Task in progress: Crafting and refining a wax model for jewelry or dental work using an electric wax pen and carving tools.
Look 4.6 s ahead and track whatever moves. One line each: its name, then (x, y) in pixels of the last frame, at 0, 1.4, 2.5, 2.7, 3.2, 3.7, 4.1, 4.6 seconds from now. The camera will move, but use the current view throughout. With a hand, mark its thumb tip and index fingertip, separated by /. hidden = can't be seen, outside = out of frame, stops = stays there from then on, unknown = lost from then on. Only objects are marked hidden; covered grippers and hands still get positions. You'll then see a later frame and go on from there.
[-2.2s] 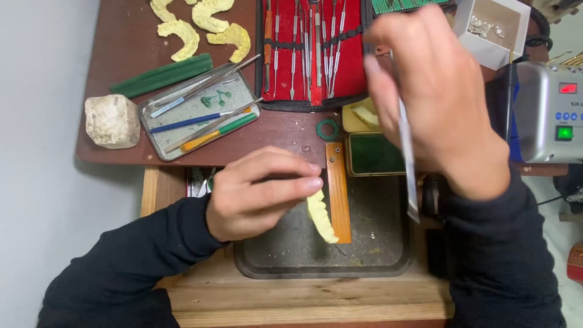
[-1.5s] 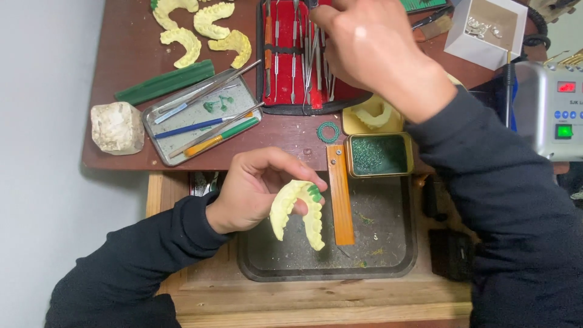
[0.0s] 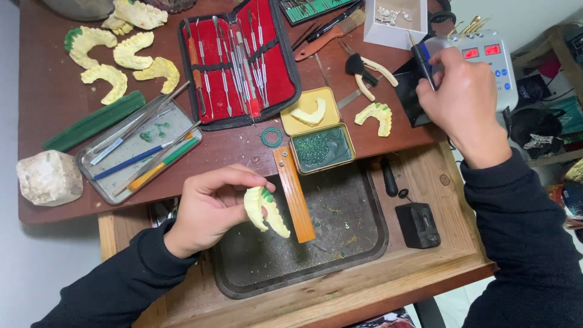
yellow dental model with green wax teeth: (262, 204) (261, 201) (262, 205) (262, 206) (264, 210) (272, 200) (253, 193) (259, 186)
black electric wax pen: (424, 67) (445, 121) (410, 126) (405, 133) (427, 156) (393, 131) (377, 136) (378, 136)
left hand: (262, 210)/(264, 184) (260, 207)/(262, 180) (261, 208)/(263, 183) (261, 209)/(263, 184) (262, 211)/(266, 187) (271, 202)/(272, 171) (271, 194)/(273, 170) (268, 183)/(274, 161)
right hand: (427, 79)/(434, 62) (444, 122)/(451, 107) (414, 129)/(433, 158) (409, 136)/(433, 163) (439, 150)/(437, 152) (379, 135)/(380, 122) (347, 149)/(350, 133) (347, 147)/(353, 139)

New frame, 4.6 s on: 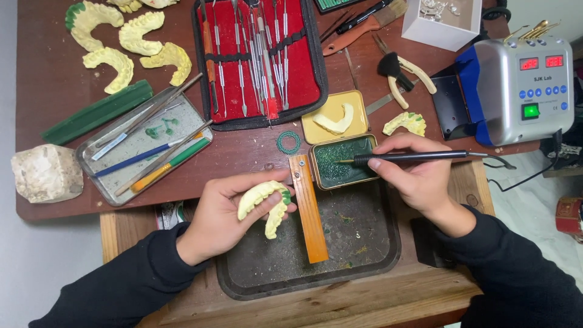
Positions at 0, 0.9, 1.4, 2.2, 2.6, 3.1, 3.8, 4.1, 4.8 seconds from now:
yellow dental model with green wax teeth: (269, 200) (285, 207) (286, 213) (281, 208) (280, 207) (278, 206) (280, 208) (274, 210) (261, 231)
black electric wax pen: (412, 158) (414, 158) (414, 158) (412, 159) (411, 159) (412, 159) (411, 160) (423, 160) (371, 218)
left hand: (279, 197)/(287, 172) (278, 206)/(283, 176) (283, 218)/(285, 186) (285, 214)/(282, 186) (285, 212)/(282, 185) (282, 212)/(279, 184) (282, 217)/(277, 185) (278, 218)/(270, 183) (271, 243)/(252, 211)
right hand: (370, 159)/(378, 151) (369, 156)/(377, 149) (370, 156)/(377, 150) (370, 156)/(378, 149) (371, 156)/(377, 149) (369, 156)/(377, 149) (370, 156)/(376, 149) (389, 155)/(396, 139) (335, 227)/(346, 206)

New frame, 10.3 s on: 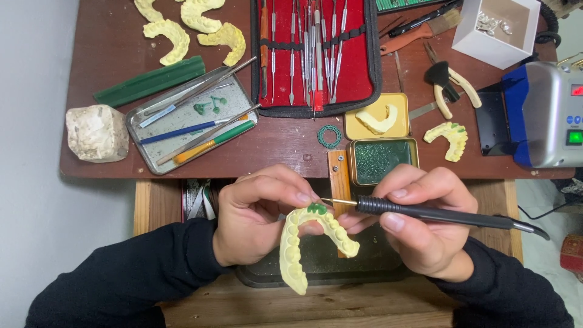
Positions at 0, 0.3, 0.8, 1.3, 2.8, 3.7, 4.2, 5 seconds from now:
yellow dental model with green wax teeth: (309, 223) (308, 226) (311, 225) (310, 223) (321, 202) (309, 192) (311, 205) (311, 202)
black electric wax pen: (430, 214) (449, 195) (486, 160) (462, 161) (455, 163) stops
left hand: (320, 235)/(306, 203) (321, 240)/(306, 207) (320, 247)/(305, 205) (317, 247)/(301, 202) (322, 222)/(316, 189) (324, 213)/(322, 176) (326, 231)/(320, 202) (328, 227)/(321, 196)
right hand: (385, 216)/(401, 198) (412, 196)/(427, 181) (444, 150)/(458, 144) (421, 155)/(432, 151) (414, 157)/(422, 154) stops

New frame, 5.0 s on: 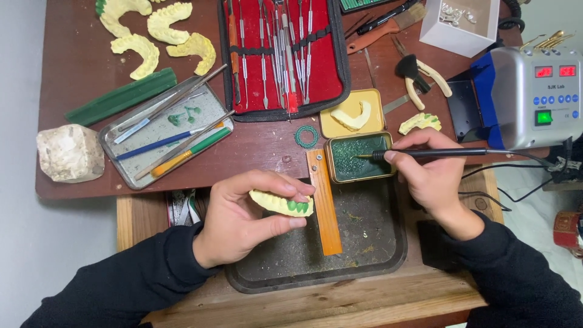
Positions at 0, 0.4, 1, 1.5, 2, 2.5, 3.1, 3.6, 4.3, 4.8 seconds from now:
yellow dental model with green wax teeth: (284, 203) (284, 200) (291, 203) (287, 218) (279, 223) (280, 229) stops
black electric wax pen: (429, 153) (429, 155) (429, 155) (419, 206) (408, 202) (401, 204) stops
left hand: (303, 227)/(292, 197) (302, 220)/(290, 197) (309, 224)/(299, 201) (302, 241)/(287, 212) (297, 249)/(284, 218) (303, 251)/(287, 222) (301, 253)/(287, 224) (304, 253)/(287, 225) stops
right hand: (391, 150)/(398, 148) (391, 151)/(398, 149) (391, 150)/(397, 148) (389, 227)/(397, 200) (383, 217)/(386, 199) (371, 221)/(377, 202) stops

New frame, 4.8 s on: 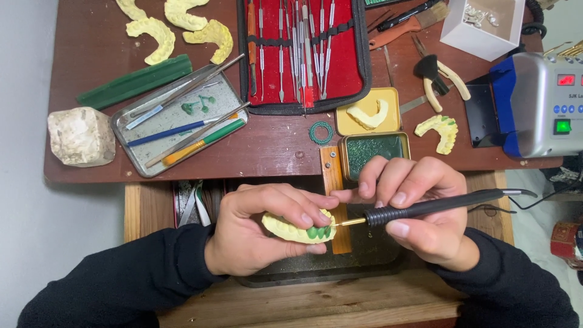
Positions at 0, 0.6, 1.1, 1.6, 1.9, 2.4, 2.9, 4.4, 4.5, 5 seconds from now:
yellow dental model with green wax teeth: (300, 230) (299, 231) (299, 232) (300, 233) (299, 233) (302, 236) (304, 240) (312, 212) (309, 215) (315, 222)
black electric wax pen: (426, 208) (427, 207) (427, 207) (427, 206) (425, 206) (428, 205) (433, 213) (456, 211) (457, 214) (455, 220)
left hand: (322, 257)/(309, 225) (320, 257)/(309, 228) (319, 257)/(308, 228) (321, 259)/(309, 230) (320, 261)/(308, 231) (321, 265)/(311, 235) (322, 268)/(313, 241) (285, 249)/(315, 245) (308, 253)/(312, 253) (308, 259)/(314, 257)
right hand: (395, 225)/(401, 204) (398, 225)/(403, 204) (394, 224)/(401, 204) (398, 222)/(401, 204) (395, 224)/(400, 203) (403, 223)/(404, 201) (401, 230)/(404, 211) (422, 226)/(432, 207) (421, 228)/(431, 207) (406, 239)/(415, 225)

